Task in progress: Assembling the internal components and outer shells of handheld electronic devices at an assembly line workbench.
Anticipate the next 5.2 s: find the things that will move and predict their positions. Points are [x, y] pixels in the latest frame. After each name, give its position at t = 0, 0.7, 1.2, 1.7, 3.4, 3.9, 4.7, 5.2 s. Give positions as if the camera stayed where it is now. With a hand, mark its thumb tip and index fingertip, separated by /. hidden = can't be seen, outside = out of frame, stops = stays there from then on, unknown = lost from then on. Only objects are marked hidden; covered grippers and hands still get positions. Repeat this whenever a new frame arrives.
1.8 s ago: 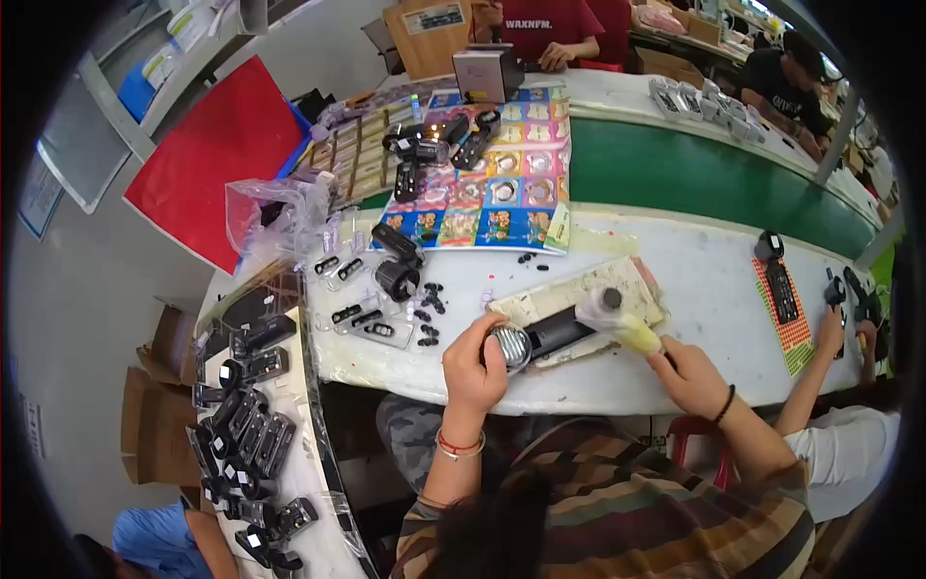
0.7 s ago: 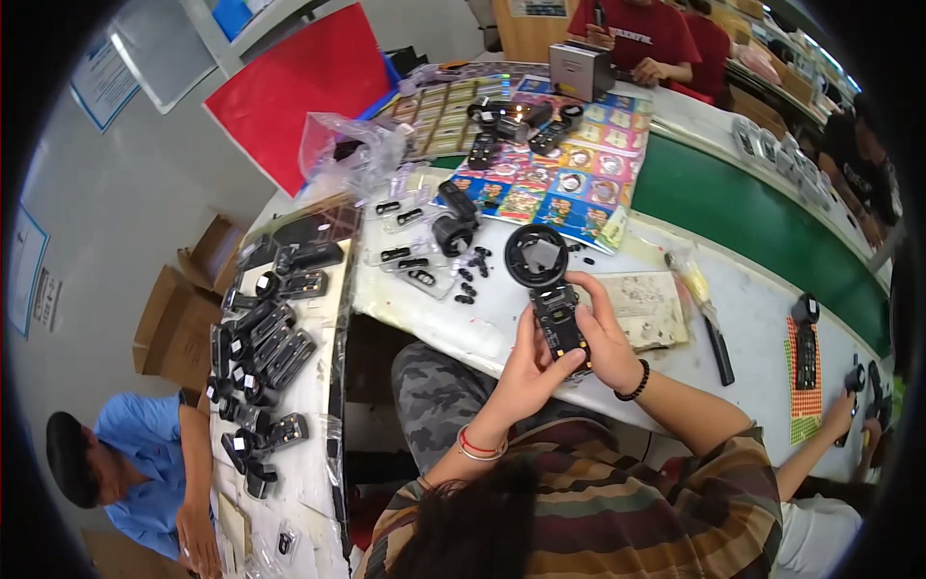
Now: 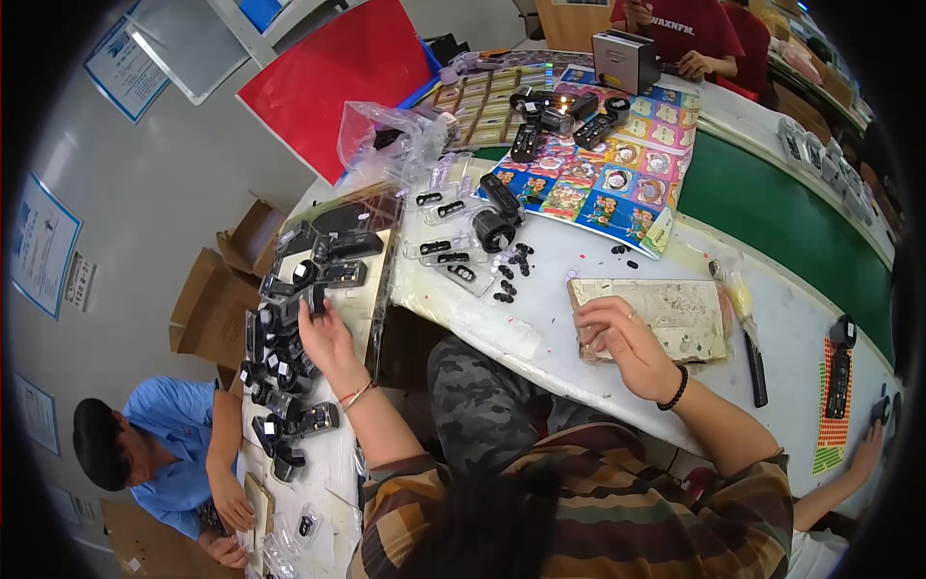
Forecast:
black handheld fan: [315, 300] [254, 339] stops
clear cover with black insert: [433, 248] [433, 248] [428, 252] [619, 313] [622, 314] hidden hidden [618, 314]
small black button piece: hidden hidden [529, 245] [584, 249] [588, 277] [574, 325] [570, 321] [620, 312]
left hand: [298, 301]/[307, 294] [401, 266]/[404, 230] [413, 272]/[415, 248] [584, 326]/[603, 295] [453, 360]/[442, 343] [577, 336]/[572, 316] [559, 331]/[560, 315] [607, 329]/[608, 301]
right hand: [607, 329]/[584, 323] [589, 327]/[583, 319] [533, 251]/[542, 245] [593, 255]/[588, 246] [597, 285]/[591, 276] [581, 325]/[571, 319] [589, 321]/[584, 314] [624, 310]/[630, 305]

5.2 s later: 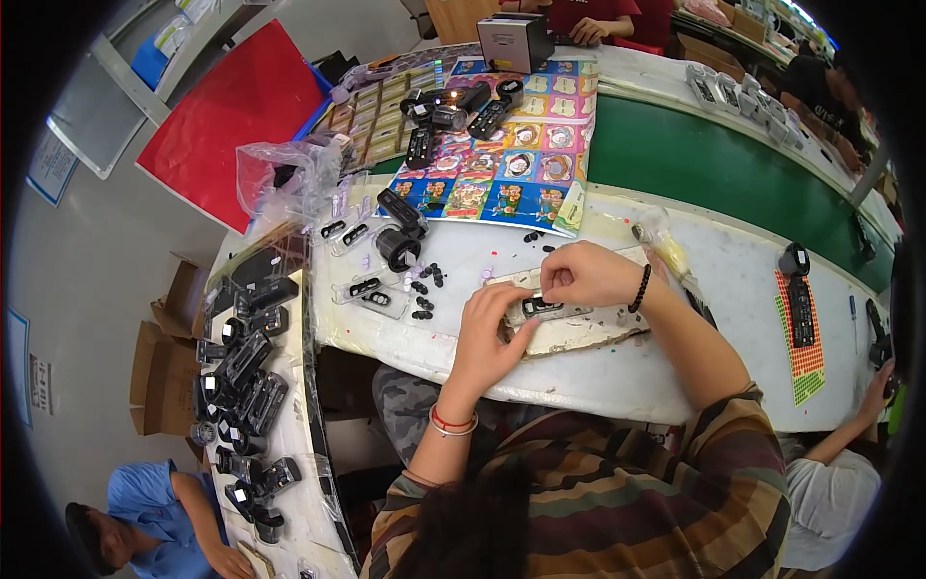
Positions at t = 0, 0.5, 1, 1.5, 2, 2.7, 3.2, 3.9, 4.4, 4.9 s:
black handheld fan: [493, 111] [493, 111] [493, 111] [496, 114] [501, 103] [531, 297] [521, 297] [543, 291] stops
left hand: [533, 322]/[527, 293] [534, 321]/[535, 306] [532, 322]/[539, 304] [532, 334]/[540, 311] [529, 323]/[537, 299] [471, 278]/[486, 268] [462, 282]/[481, 272] stops
right hand: [548, 298]/[553, 291] [550, 299]/[562, 283] [546, 289]/[547, 279] [477, 117]/[515, 118] [503, 117]/[503, 108] [545, 328]/[531, 279] [538, 330]/[526, 283] [624, 460]/[613, 460] [637, 459]/[629, 460] [633, 485]/[625, 488]

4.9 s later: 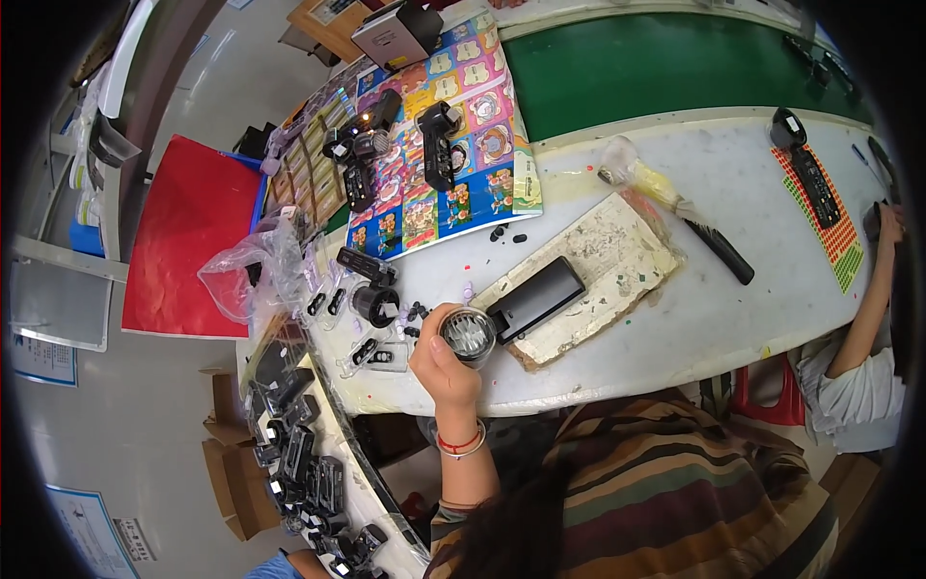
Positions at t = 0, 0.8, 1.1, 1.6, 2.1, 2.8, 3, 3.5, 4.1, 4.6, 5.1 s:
hammer with yellow wrapping: [676, 204] [676, 204] [676, 204] [676, 204] [658, 216] [628, 236] [585, 317] [595, 287] [613, 290] [669, 208] [669, 208]
black handheld fan: [515, 319] [484, 347] [472, 366] [465, 340] [504, 345] [518, 341] [506, 344] [467, 344] [495, 330] [523, 339] [516, 352]
right hand: [710, 414]/[703, 420] [678, 422]/[686, 409] [542, 316]/[515, 276] [525, 330]/[500, 278] [583, 228]/[571, 196] [682, 309]/[664, 266] [657, 337]/[637, 304] [665, 315]/[645, 276] [685, 308]/[668, 275] [627, 273]/[618, 217] [515, 299]/[493, 276]

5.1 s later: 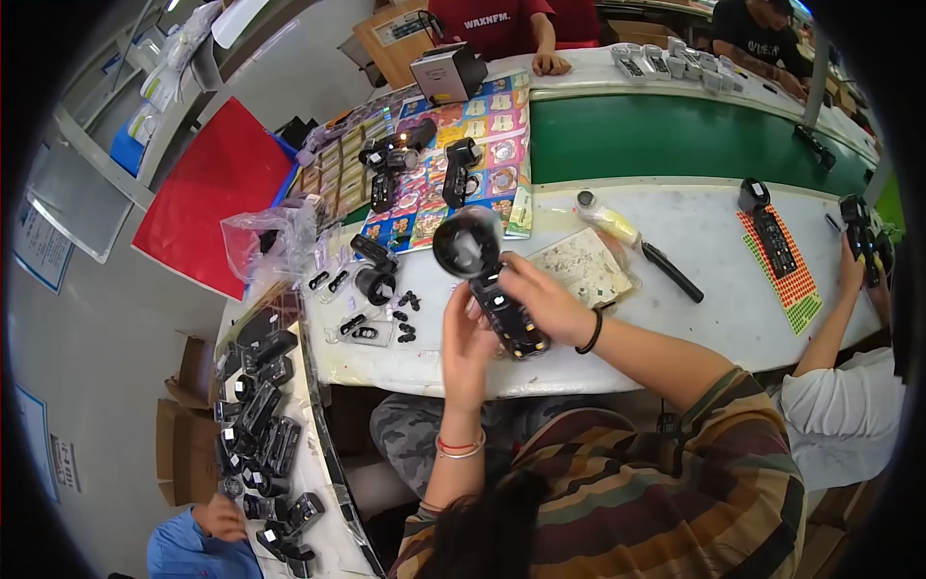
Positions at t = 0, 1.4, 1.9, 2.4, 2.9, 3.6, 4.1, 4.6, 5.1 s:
black handheld fan: [492, 285] [514, 361] [565, 423] [558, 383] [558, 351] [569, 349] [568, 340] [599, 313] [551, 248]
clear cover with black insert: hidden hidden hidden hidden hidden hidden [480, 337] [500, 394] [514, 382]
left hand: [472, 327]/[460, 281] [502, 414]/[489, 340] [571, 461]/[565, 432] [564, 406]/[544, 361] [552, 380]/[527, 333] [540, 372]/[512, 374] [517, 402]/[505, 382] [504, 411]/[477, 407] [522, 405]/[509, 390]
right hand: [495, 283]/[481, 268] [532, 374]/[500, 281] [568, 446]/[558, 390] [555, 411]/[557, 341] [554, 389]/[567, 306] [577, 395]/[557, 310] [580, 381]/[584, 296] [626, 331]/[653, 259] [563, 373]/[549, 347]

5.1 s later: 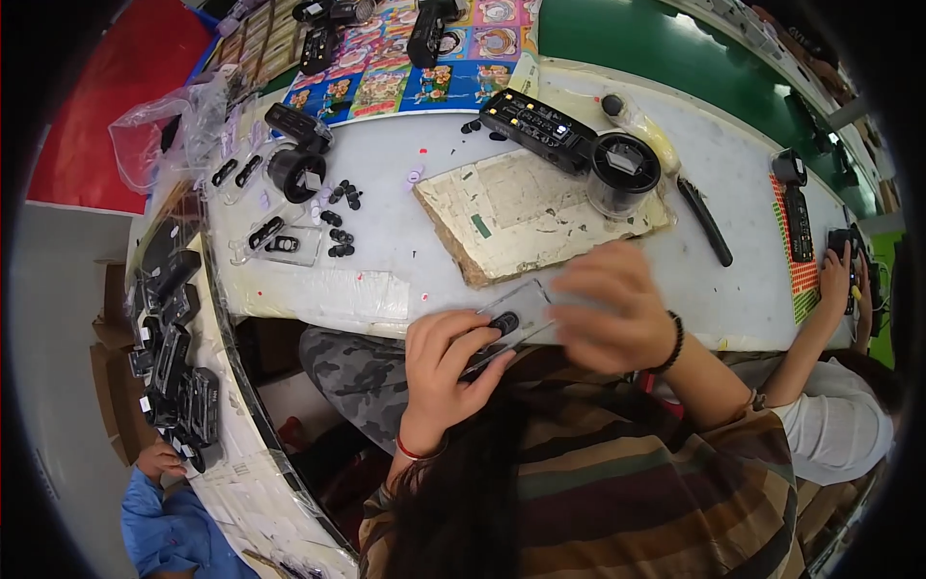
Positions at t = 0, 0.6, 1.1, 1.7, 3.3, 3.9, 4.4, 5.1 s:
black handheld fan: [572, 145] [572, 145] [572, 145] [604, 126] [479, 220] [482, 225] [481, 184] [487, 189]
clear cover with black insert: [501, 327] [492, 328] [494, 328] [508, 232] hidden hidden hidden hidden
left hand: [504, 351]/[491, 335] [502, 357]/[502, 327] [497, 359]/[491, 335] [512, 263]/[501, 234] [429, 192]/[437, 176] [367, 199]/[413, 161] [518, 245]/[459, 164] [517, 249]/[453, 169]
right hand: [571, 324]/[566, 295] [544, 343]/[523, 327] [553, 342]/[528, 322] [621, 166]/[668, 102] [507, 253]/[480, 189] [496, 257]/[490, 175] [504, 195]/[477, 158] [499, 239]/[470, 172]

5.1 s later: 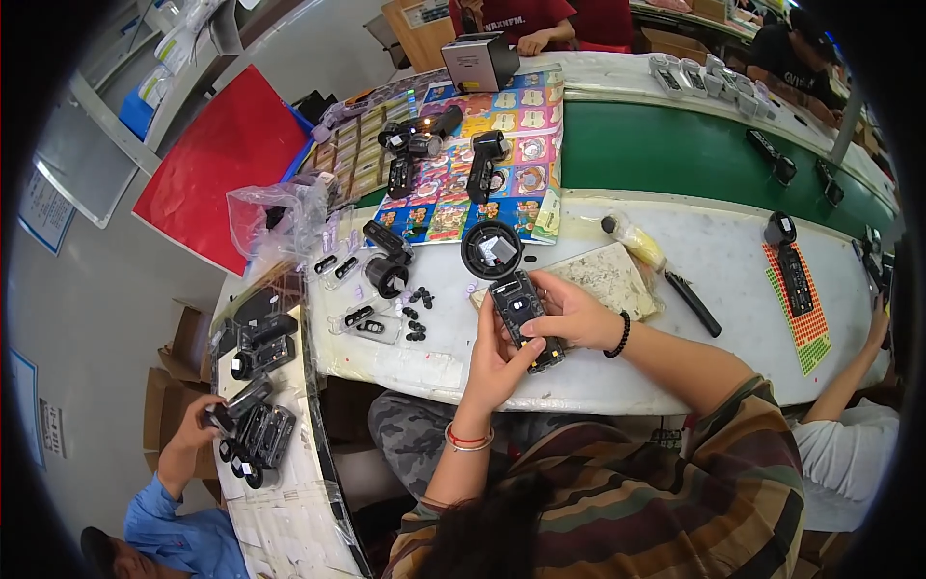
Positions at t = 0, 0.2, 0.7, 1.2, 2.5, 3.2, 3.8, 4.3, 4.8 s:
black handheld fan: [512, 294] [514, 297] [514, 300] [508, 300] [265, 514] stops
clear cover with black insert: [357, 316] [357, 316] [357, 316] [357, 316] [358, 315] [476, 344] [524, 321] stops
small black button piece: hidden hidden hidden hidden hidden [436, 269] [529, 317] [532, 313] [538, 314]
left hand: [538, 338]/[496, 281] [535, 338]/[492, 283] [540, 343]/[496, 285] [535, 345]/[495, 287] [351, 328]/[354, 307] [459, 374]/[470, 345] [527, 338]/[515, 305] [527, 341]/[523, 320] [524, 340]/[528, 320]
right hand: [523, 328]/[506, 283] [527, 332]/[504, 288] [527, 333]/[505, 290] [524, 332]/[506, 285] [505, 333]/[501, 328] [438, 278]/[443, 270] [544, 325]/[538, 316] [555, 327]/[545, 319] [468, 189]/[493, 161]

